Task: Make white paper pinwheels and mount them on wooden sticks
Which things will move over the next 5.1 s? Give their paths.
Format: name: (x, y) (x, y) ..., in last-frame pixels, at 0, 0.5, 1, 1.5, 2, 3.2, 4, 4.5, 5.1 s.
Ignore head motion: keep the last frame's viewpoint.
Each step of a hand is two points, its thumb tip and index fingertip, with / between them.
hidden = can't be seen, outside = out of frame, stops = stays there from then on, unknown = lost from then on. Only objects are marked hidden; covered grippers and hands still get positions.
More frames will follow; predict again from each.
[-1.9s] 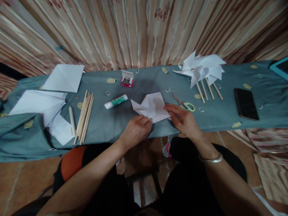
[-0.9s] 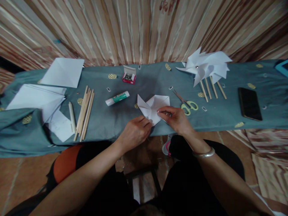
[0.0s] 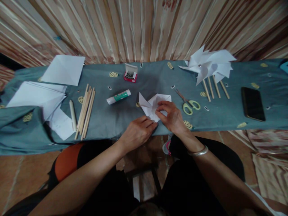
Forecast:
left hand: (154, 129)/(155, 127) (154, 129)/(156, 127) (154, 129)/(155, 128) (155, 129)/(155, 127) (155, 127)/(154, 127) (140, 119)/(147, 116) (156, 127)/(156, 126) (156, 131)/(155, 130) (156, 131)/(158, 127)
right hand: (157, 111)/(156, 113) (157, 112)/(156, 112) (158, 112)/(152, 111) (158, 116)/(151, 113) (158, 115)/(151, 113) (171, 103)/(166, 99) (176, 110)/(170, 107) (167, 118)/(165, 118) (159, 117)/(159, 119)

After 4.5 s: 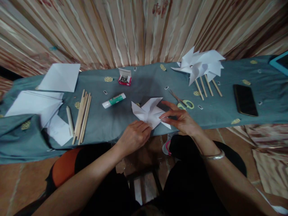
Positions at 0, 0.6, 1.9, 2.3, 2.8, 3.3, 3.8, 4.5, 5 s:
white paper pinwheel: (148, 114) (149, 113) (148, 113) (148, 113) (148, 113) (147, 114) (146, 113) (145, 110) (147, 108)
left hand: (151, 132)/(151, 131) (151, 132)/(153, 128) (152, 133)/(153, 130) (152, 133)/(153, 130) (152, 134)/(152, 132) (140, 119)/(142, 119) (132, 126)/(132, 123) (126, 114)/(133, 112) (135, 103)/(142, 103)
right hand: (161, 119)/(159, 119) (154, 118)/(154, 120) (154, 118)/(153, 121) (154, 119)/(149, 118) (155, 122)/(146, 118) (156, 123)/(147, 117) (154, 125)/(147, 118) (153, 120)/(145, 118) (152, 118)/(145, 109)

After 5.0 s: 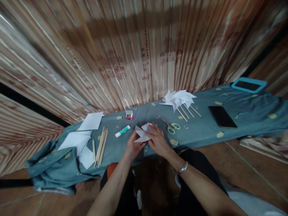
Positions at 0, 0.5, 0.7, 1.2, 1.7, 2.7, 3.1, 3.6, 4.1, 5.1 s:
white paper pinwheel: (145, 133) (139, 125) (136, 125) (132, 127) (133, 129) (143, 131) (143, 132) (144, 130) (143, 131) (141, 132)
left hand: (136, 130)/(141, 130) (129, 125)/(138, 125) (130, 125)/(136, 125) (135, 129)/(135, 129) (137, 130)/(136, 130) (143, 133)/(142, 133) (144, 134)/(142, 133) (143, 137)/(143, 133) (142, 136)/(141, 132) (141, 134)/(140, 132)
right hand: (150, 140)/(144, 134) (139, 140)/(141, 125) (138, 139)/(139, 126) (136, 138)/(135, 129) (139, 135)/(136, 130) (142, 133)/(146, 127) (142, 133)/(144, 129) (143, 130)/(145, 127) (143, 132)/(144, 128) (141, 133)/(142, 130)

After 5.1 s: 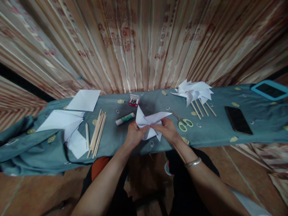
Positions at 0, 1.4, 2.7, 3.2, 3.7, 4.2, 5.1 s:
white paper pinwheel: (150, 124) (97, 103) (106, 103) (105, 102) (111, 105) (130, 109) (143, 114)
small metal thumbtack: hidden hidden hidden hidden (150, 123) (155, 117) (146, 117)
left hand: (150, 127)/(149, 124) (99, 104)/(96, 99) (107, 104)/(104, 101) (107, 103)/(104, 102) (113, 105)/(109, 101) (132, 110)/(130, 109) (146, 117)/(143, 115)
right hand: (151, 125)/(151, 121) (137, 103)/(134, 104) unknown

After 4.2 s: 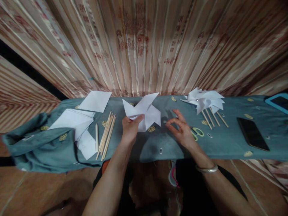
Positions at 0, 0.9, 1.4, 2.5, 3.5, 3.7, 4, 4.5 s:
white paper pinwheel: (144, 113) (156, 120) (156, 120) (156, 122) (156, 121) (157, 122) (158, 123) (160, 125)
small metal thumbtack: (166, 124) (159, 123) (159, 123) (160, 126) (158, 124) (159, 125) (160, 126) (161, 127)
left hand: (146, 115)/(143, 113) (159, 123)/(156, 121) (160, 123)/(157, 121) (162, 125)/(157, 123) (163, 125)/(158, 121) (163, 126)/(158, 122) (164, 128)/(158, 124) (163, 128)/(158, 126)
right hand: (167, 125)/(167, 127) (161, 125)/(160, 126) (161, 125)/(161, 126) (161, 126)/(161, 127) (161, 125)/(166, 112) (161, 127)/(162, 116) (162, 127)/(161, 121) (163, 129)/(162, 126)

